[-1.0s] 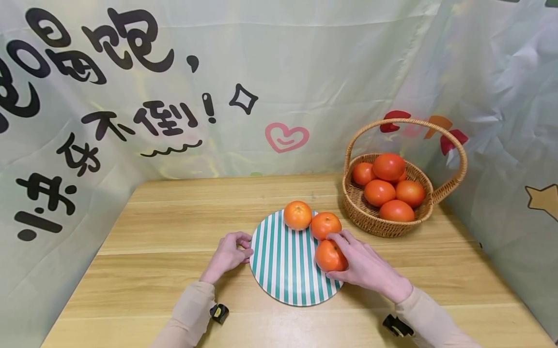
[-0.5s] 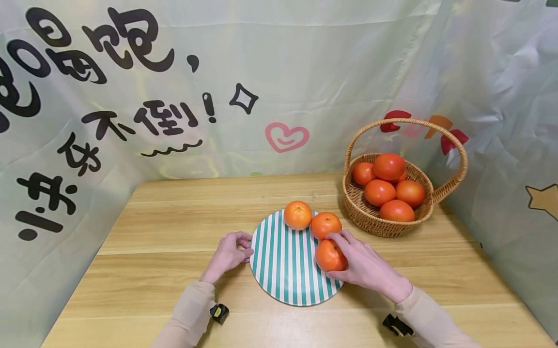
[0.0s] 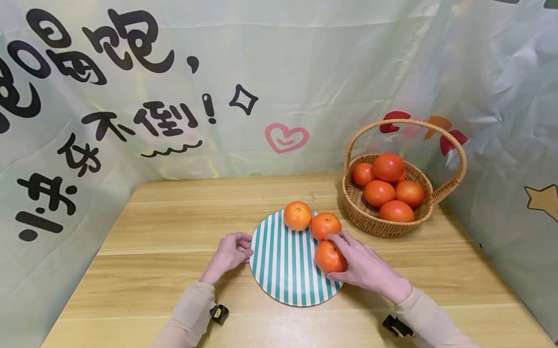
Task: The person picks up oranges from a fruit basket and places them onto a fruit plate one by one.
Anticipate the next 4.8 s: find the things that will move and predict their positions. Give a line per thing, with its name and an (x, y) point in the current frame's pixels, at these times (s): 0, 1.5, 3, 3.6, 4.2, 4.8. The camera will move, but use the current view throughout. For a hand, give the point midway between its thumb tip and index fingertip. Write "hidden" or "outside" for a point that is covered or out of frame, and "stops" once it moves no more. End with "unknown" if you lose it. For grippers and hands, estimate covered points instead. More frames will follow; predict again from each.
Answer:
right hand: (332, 259) (339, 246) (378, 184) (394, 164) (391, 161) (383, 166)

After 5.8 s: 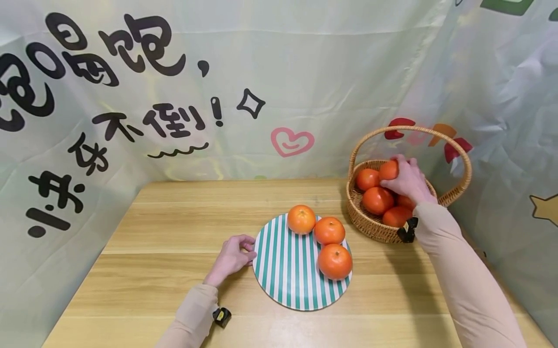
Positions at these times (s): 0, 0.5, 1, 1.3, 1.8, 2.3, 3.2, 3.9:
large orange: (393, 174) (396, 176) (389, 182) (382, 192) (371, 204) (349, 222) (319, 250) (311, 262)
right hand: (392, 170) (395, 171) (390, 175) (383, 185) (374, 201) (350, 219) (319, 253) (310, 266)

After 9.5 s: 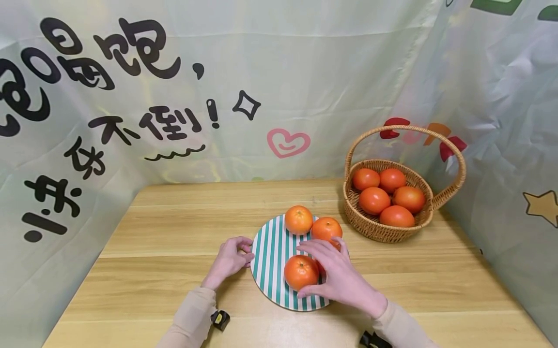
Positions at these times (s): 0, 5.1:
medium orange: (374, 201) (326, 198)
right hand: (302, 273) (322, 201)

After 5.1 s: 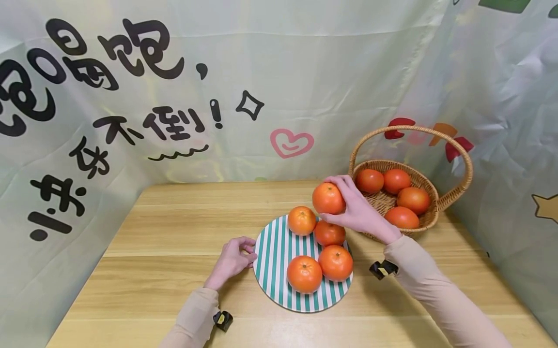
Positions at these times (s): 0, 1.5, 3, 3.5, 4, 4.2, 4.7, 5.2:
medium orange: (329, 199) (305, 232) (304, 243) stops
right hand: (325, 202) (300, 236) (298, 246) stops

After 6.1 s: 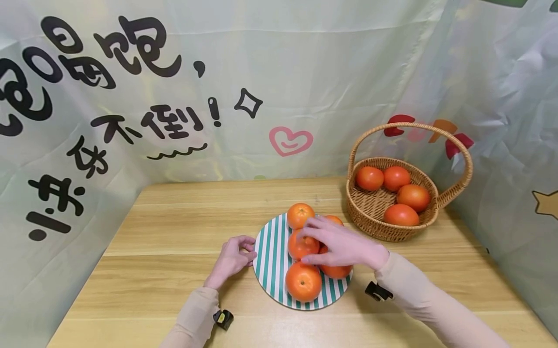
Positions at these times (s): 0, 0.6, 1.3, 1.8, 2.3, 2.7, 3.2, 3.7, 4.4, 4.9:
right hand: (303, 254) (302, 292) (305, 288) (302, 287) (307, 255) (313, 246) (337, 212) (363, 183) (377, 174) unknown

